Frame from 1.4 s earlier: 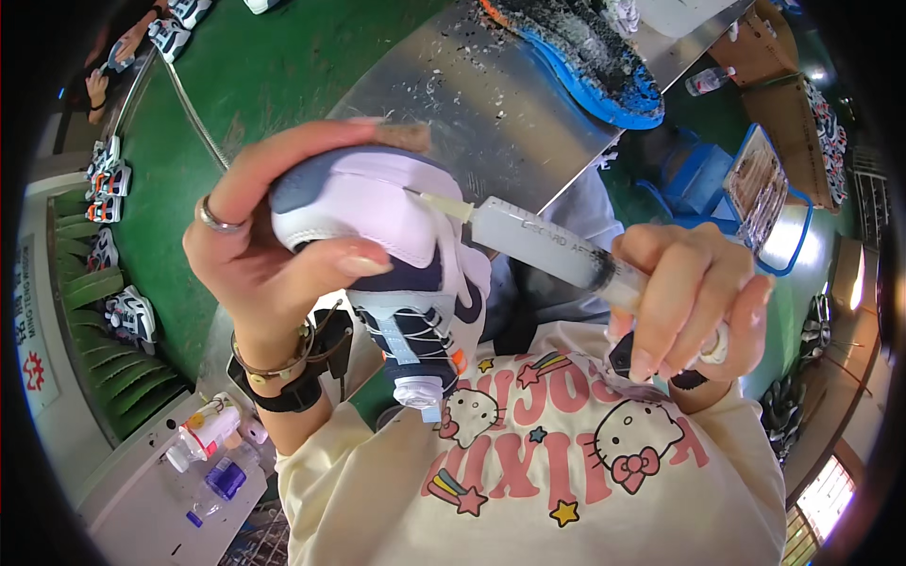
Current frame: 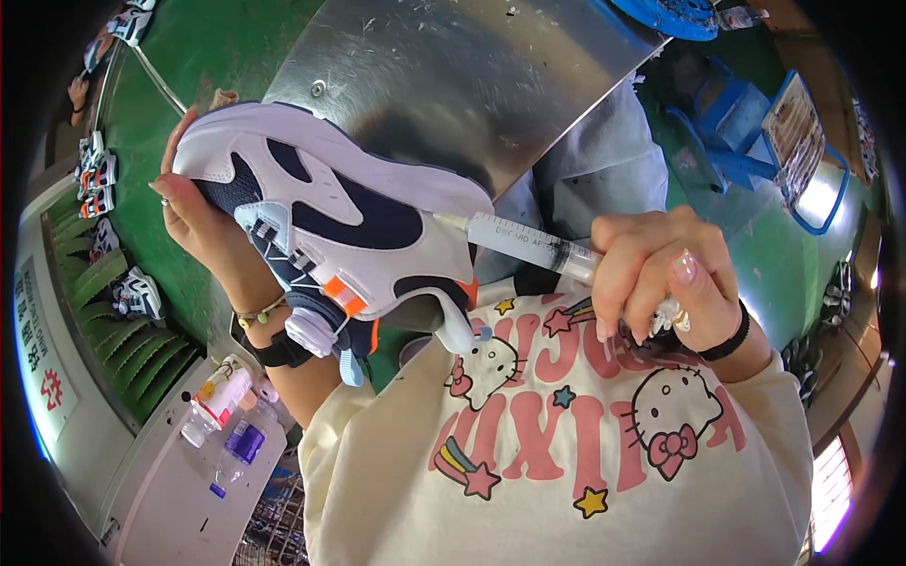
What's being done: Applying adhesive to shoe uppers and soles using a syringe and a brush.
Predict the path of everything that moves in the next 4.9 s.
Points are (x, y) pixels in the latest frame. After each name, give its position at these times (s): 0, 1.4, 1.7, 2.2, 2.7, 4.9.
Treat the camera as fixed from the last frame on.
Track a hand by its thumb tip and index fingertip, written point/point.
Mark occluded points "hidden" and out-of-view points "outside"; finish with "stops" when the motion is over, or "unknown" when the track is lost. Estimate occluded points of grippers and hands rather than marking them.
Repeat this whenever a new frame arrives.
clear glue syringe: (535, 246) (494, 265) (501, 303) (571, 310) (652, 252) (733, 32)
white and navy sneaker: (333, 226) (396, 269) (390, 265) (396, 239) (400, 170) (139, 283)
left hand: (148, 181)/(194, 113) (433, 365)/(415, 301) (442, 359)/(431, 284) (476, 331)/(477, 240) (504, 198)/(511, 101) outside
right hand: (679, 258)/(652, 326) (599, 240)/(578, 337) (626, 289)/(595, 374) (716, 324)/(669, 413) (838, 358)/(713, 440) (807, 91)/(767, 129)

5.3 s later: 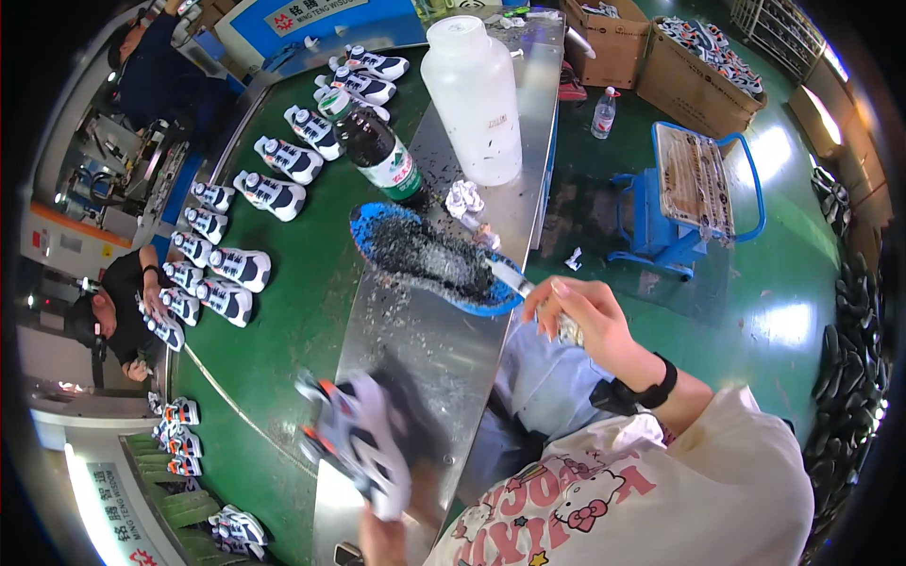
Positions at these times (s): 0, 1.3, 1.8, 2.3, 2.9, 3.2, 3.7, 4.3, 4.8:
clear glue syringe: (520, 283) (471, 436) (449, 424) (444, 427) (473, 445) (472, 444) (444, 445) (459, 460) (482, 468)
white and navy sneaker: (361, 439) (391, 469) (374, 452) (378, 450) (381, 453) (378, 453) (387, 472) (420, 492) (416, 490)
left hand: (368, 500)/(372, 484) (382, 466)/(349, 402) (316, 446)/(291, 399) (288, 424)/(286, 399) (281, 421)/(275, 402) (282, 431)/(279, 418) (341, 519)/(337, 515) (450, 528)/(436, 507) (463, 517)/(460, 477)
right hand: (561, 282)/(554, 334) (591, 403)/(560, 489) (529, 385)/(533, 453) (504, 389)/(519, 448) (522, 414)/(545, 459) (526, 418)/(546, 460) (478, 416)/(503, 462) (490, 433)/(518, 477) (524, 421)/(541, 477)

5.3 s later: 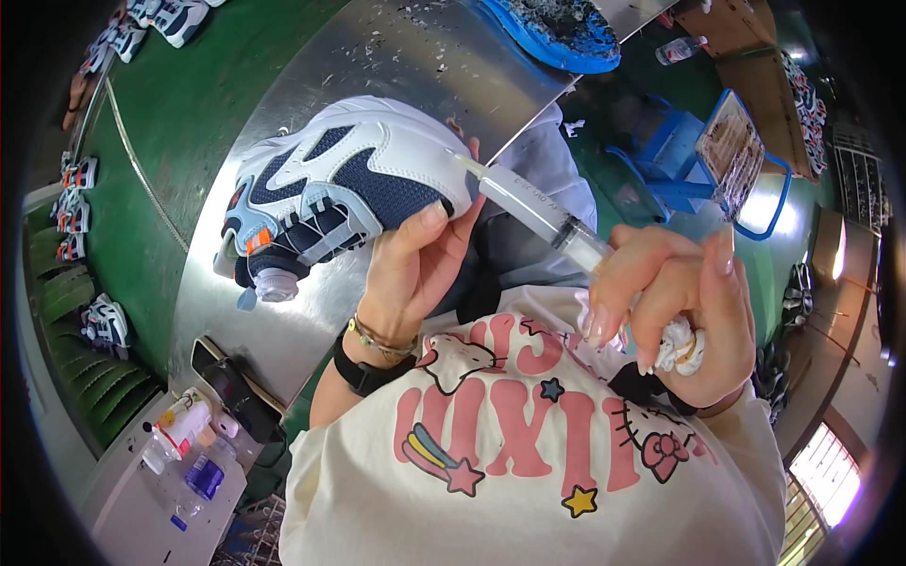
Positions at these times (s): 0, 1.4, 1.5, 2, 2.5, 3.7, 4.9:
clear glue syringe: (549, 222) (569, 51) (593, 38) (596, 32) (641, 43) (516, 151) (418, 136)
white and navy sneaker: (340, 191) (104, 297) stops
white and navy sneaker: hidden outside outside outside outside hidden (281, 131)
left hand: (438, 210)/(435, 135) (127, 310)/(129, 300) (120, 291)/(123, 280) outside (255, 7)/(277, 5) (310, 185)/(245, 85) (173, 109)/(199, 63)
right hand: (739, 231)/(656, 360) (691, 124)/(612, 194) (688, 103)/(620, 160) (667, 57)/(631, 108) (696, 81)/(661, 122) (866, 237)/(691, 341) (589, 87)/(552, 219)

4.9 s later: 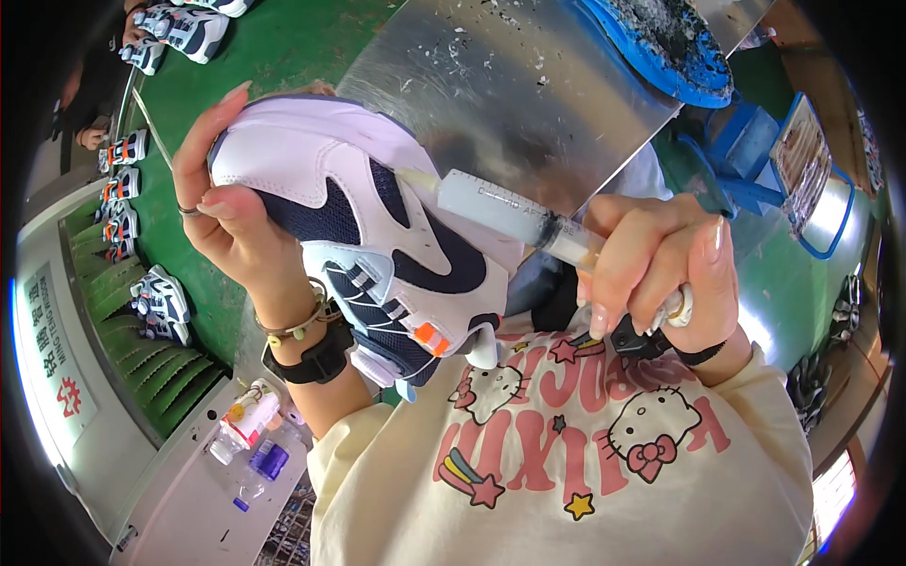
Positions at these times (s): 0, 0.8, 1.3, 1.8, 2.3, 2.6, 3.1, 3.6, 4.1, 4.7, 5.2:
clear glue syringe: (527, 224) (568, 285) (562, 256) (520, 263) (546, 293) (573, 320) (611, 331) (692, 320) (701, 268) (690, 263) (732, 145)
white and navy sneaker: (368, 233) (383, 250) (372, 224) (375, 267) (426, 295) (449, 294) (450, 288) (507, 252) (486, 178) (483, 149) (467, 214)
left hand: (213, 203)/(231, 107) (193, 210)/(210, 123) (229, 189)/(260, 165) (317, 352)/(333, 339) (426, 374)/(414, 330) (480, 376)/(465, 303) (500, 367)/(496, 281) (573, 269)/(568, 170) (540, 155)/(566, 119) (542, 113)/(577, 102) (502, 235)/(565, 185)
right hand: (726, 220)/(652, 324) (698, 284)/(666, 354) (673, 261)/(636, 330) (620, 248)/(597, 326) (645, 279)/(588, 327) (675, 309)/(616, 315) (755, 316)/(697, 396) (812, 394)/(733, 441) (806, 384)/(725, 407) (751, 379)/(721, 386) (704, 372)/(653, 198)

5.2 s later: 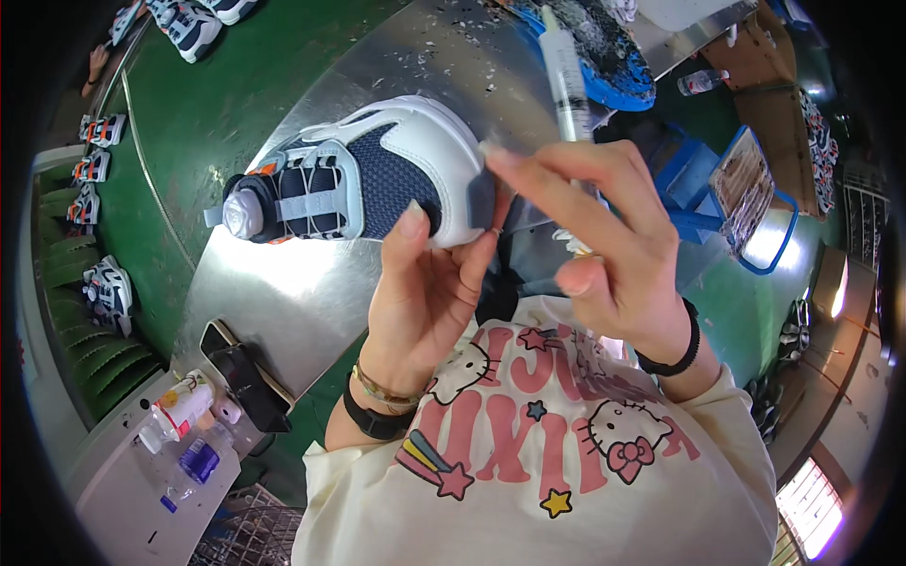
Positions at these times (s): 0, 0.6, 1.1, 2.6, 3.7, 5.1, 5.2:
clear glue syringe: (569, 99) (592, 103) (627, 49) (645, 145) (505, 173) (516, 204) (501, 206)
white and navy sneaker: (361, 181) (141, 215) (113, 260) stops
white and navy sneaker: hidden outside outside (374, 216) (360, 183) (338, 197) (335, 220)
left hand: (394, 207)/(457, 173) (144, 226)/(154, 210) outside (309, 164)/(270, 95) (260, 107)/(250, 52) (231, 190)/(232, 184) (234, 249)/(235, 245)
right hand: (567, 297)/(517, 164) (586, 213)/(560, 204) (710, 85)/(627, 111) (781, 192)/(678, 252) (690, 158)/(622, 269) (608, 205)/(566, 254) (588, 198)/(551, 271)

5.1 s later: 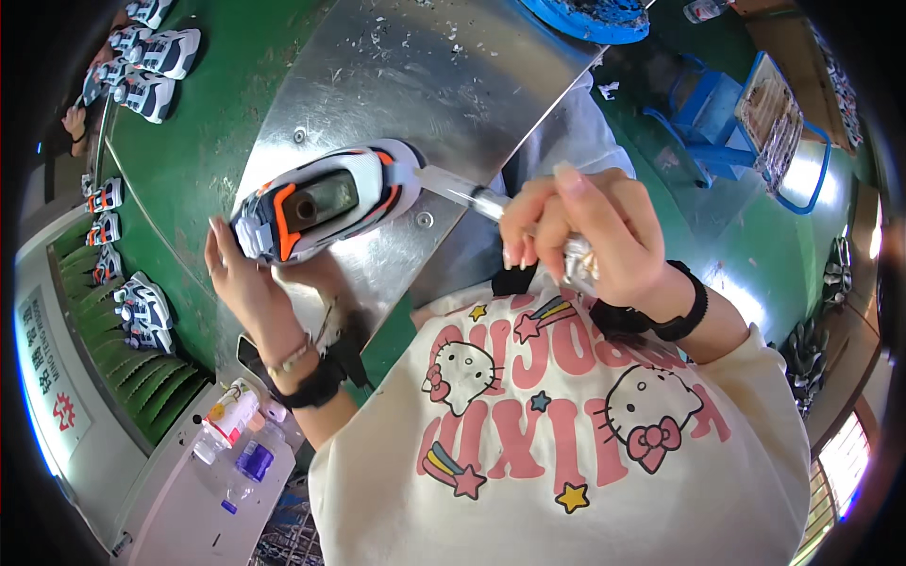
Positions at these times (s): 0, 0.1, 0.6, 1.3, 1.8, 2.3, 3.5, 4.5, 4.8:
clear glue syringe: (477, 200) (460, 206) (461, 250) (512, 274) (614, 255) (638, 200) (617, 67) (619, 48) (604, 221)
white and navy sneaker: (328, 202) (330, 226) (376, 282) (397, 281) (419, 238) (428, 172) (353, 208) (344, 230) (351, 234)
left hand: (219, 229)/(223, 219) (236, 282)/(240, 274) (372, 357)/(369, 326) (446, 343)/(444, 269) (502, 256)/(500, 175) (519, 172)/(510, 113) (447, 268)/(472, 171) (492, 284)/(484, 201) (485, 278)/(493, 214)
right hand: (593, 183)/(550, 247) (564, 179)/(536, 268) (555, 217)/(543, 304) (657, 238)/(580, 296) (787, 271)/(699, 352) (808, 272)/(708, 353) (805, 303)/(635, 246) (676, 34)/(610, 61) unknown

